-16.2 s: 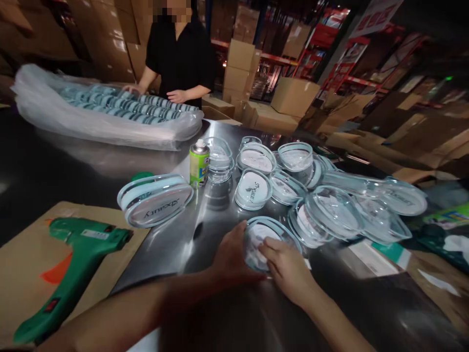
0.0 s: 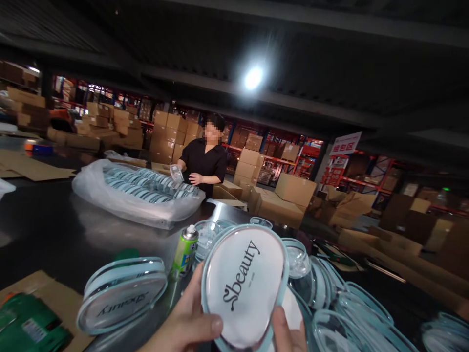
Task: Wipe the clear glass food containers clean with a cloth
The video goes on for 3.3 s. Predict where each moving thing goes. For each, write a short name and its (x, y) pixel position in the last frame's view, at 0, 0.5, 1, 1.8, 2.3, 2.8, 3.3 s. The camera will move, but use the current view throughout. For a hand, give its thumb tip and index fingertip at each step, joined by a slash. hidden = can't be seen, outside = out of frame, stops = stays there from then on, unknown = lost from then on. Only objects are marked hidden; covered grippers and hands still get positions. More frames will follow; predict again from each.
clear oval "beauty" container with light blue trim: (244, 286) (240, 286) (231, 280) (253, 312) (252, 317) (228, 273) (236, 278)
white wiping cloth: hidden hidden (249, 296) (241, 309) (257, 305) (259, 322) (265, 321)
left hand: (220, 323)/(221, 253) (213, 283)/(219, 254) (217, 294)/(214, 251) (229, 344)/(236, 279) (231, 338)/(235, 275) (212, 275)/(215, 253) (216, 274)/(220, 258)

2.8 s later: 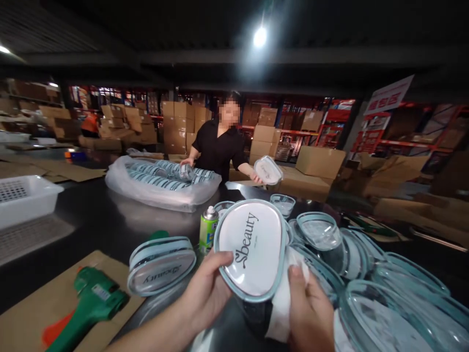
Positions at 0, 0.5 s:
right hand: (297, 265)/(287, 261) (284, 265)/(291, 251)

